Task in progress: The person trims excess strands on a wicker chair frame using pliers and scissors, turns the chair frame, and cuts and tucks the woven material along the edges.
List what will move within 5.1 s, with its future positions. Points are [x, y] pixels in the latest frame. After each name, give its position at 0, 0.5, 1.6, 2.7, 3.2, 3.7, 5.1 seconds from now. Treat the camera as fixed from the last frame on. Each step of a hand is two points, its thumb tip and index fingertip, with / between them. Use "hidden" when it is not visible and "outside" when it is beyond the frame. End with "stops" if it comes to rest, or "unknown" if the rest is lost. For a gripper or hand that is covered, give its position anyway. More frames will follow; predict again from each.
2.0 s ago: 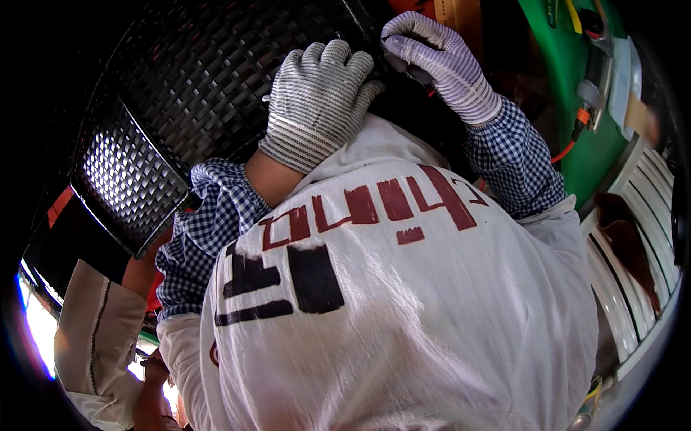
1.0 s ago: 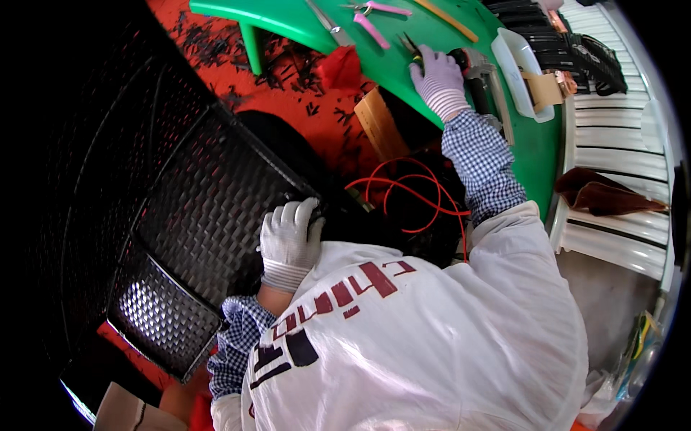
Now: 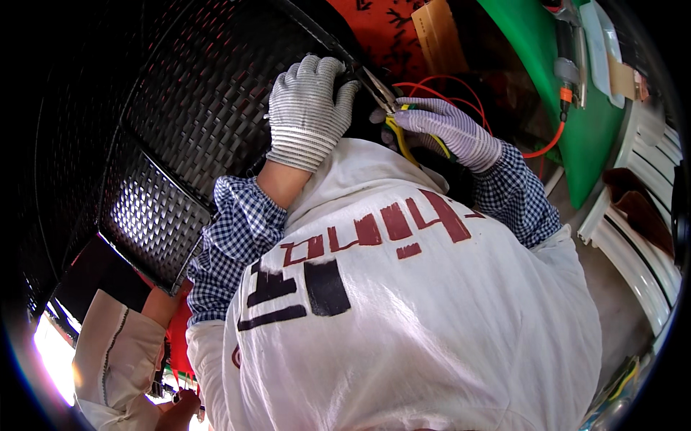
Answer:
yellow and green handled pliers: [397, 115] [396, 115] [415, 116] [400, 113] [398, 111] outside outside
right hand: [398, 113]/[379, 117] [396, 103]/[376, 114] [420, 130]/[394, 120] [394, 133]/[383, 122] [389, 134]/[380, 121] [486, 10]/outside [382, 51]/[381, 38]

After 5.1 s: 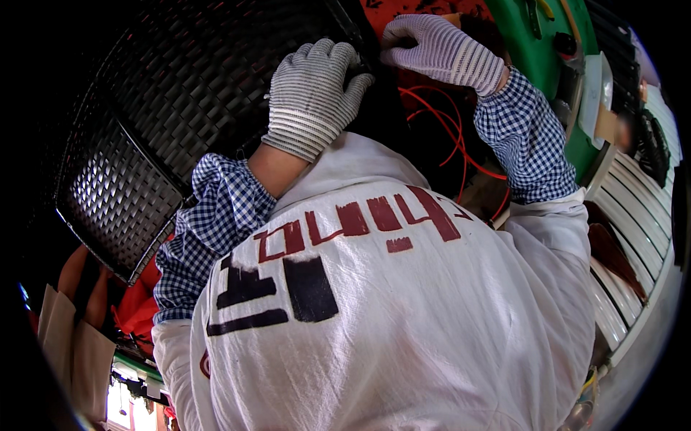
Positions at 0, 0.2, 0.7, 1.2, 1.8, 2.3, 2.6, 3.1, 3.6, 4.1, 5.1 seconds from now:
right hand: [386, 55]/[387, 41] [383, 52]/[386, 46] [386, 52]/[379, 48] [389, 55]/[389, 51] [385, 58]/[382, 54] [384, 57]/[379, 51] [387, 58]/[381, 53] [382, 64]/[377, 55] [381, 67]/[376, 57] [382, 70]/[379, 55] [383, 68]/[380, 51]

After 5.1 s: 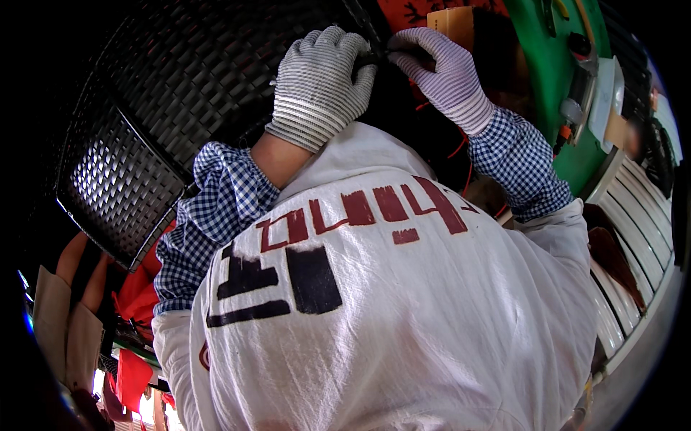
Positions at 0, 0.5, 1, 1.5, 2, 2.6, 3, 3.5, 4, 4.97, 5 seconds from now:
metal blade tool with red cloth: hidden outside outside outside outside [461, 26] [442, 80] [436, 73] [431, 69] [433, 58] [449, 55]
right hand: [394, 56]/[392, 38] [394, 53]/[402, 36] outside outside outside [458, 46]/[462, 25] [439, 91]/[443, 71] [444, 76]/[440, 54] [442, 68]/[442, 51] [448, 60]/[441, 49] [456, 58]/[448, 47]

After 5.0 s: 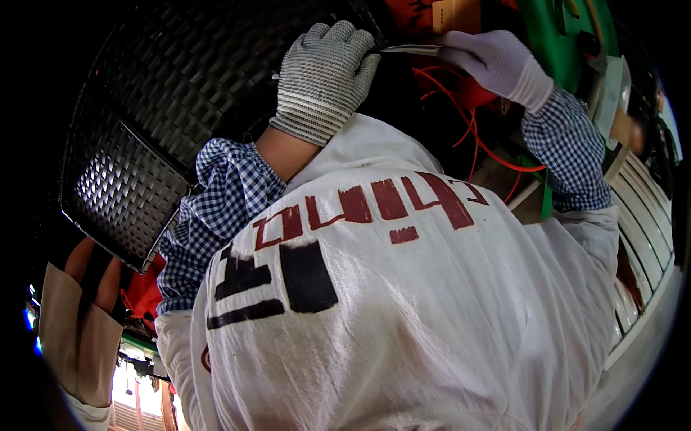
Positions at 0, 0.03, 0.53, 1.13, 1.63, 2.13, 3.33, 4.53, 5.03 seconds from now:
metal blade tool with red cloth: [441, 52] [457, 49] [417, 24] [408, 28] [410, 31] [409, 30] [411, 27] [422, 26] [422, 27]
right hand: [456, 53]/[448, 42] [464, 52]/[456, 41] [417, 44]/[416, 30] [407, 50]/[407, 34] [404, 52]/[411, 37] [406, 53]/[411, 36] [400, 48]/[408, 35] [409, 44]/[405, 36] [403, 47]/[398, 36]

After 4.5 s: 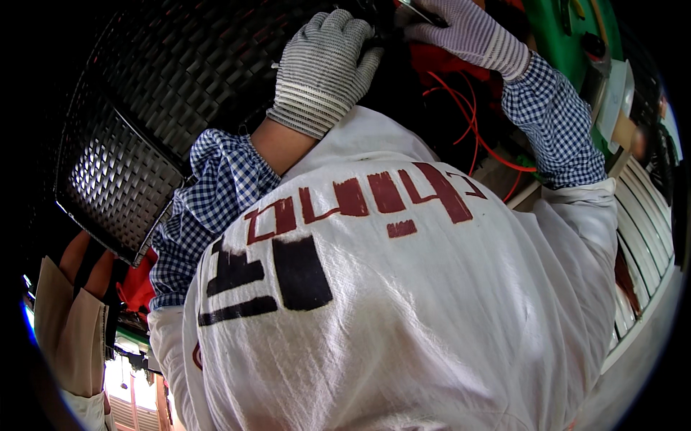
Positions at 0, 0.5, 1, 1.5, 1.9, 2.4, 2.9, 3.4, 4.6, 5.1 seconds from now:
metal blade tool with red cloth: [425, 16] [425, 17] [414, 20] [421, 19] [421, 17] [424, 14] [423, 7] [433, 43] [422, 51] [419, 52]
right hand: [411, 33]/[407, 26] [405, 36]/[401, 26] [395, 39]/[395, 30] [401, 39]/[395, 30] [400, 35]/[398, 28] [398, 35]/[404, 28] [416, 21]/[425, 22] [436, 58]/[432, 29] [424, 63]/[418, 39] [425, 59]/[419, 43]

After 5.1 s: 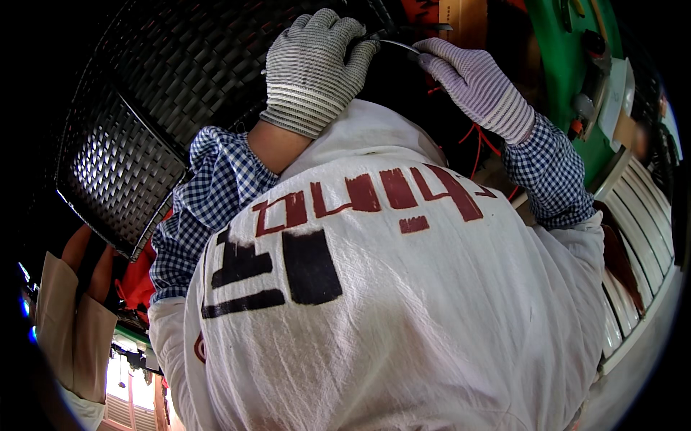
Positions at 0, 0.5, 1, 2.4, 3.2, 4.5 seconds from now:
right hand: [423, 60]/[417, 44] [422, 59]/[418, 45] [417, 56]/[418, 41] [416, 51]/[419, 29] [420, 58]/[415, 33] [423, 56]/[414, 37]

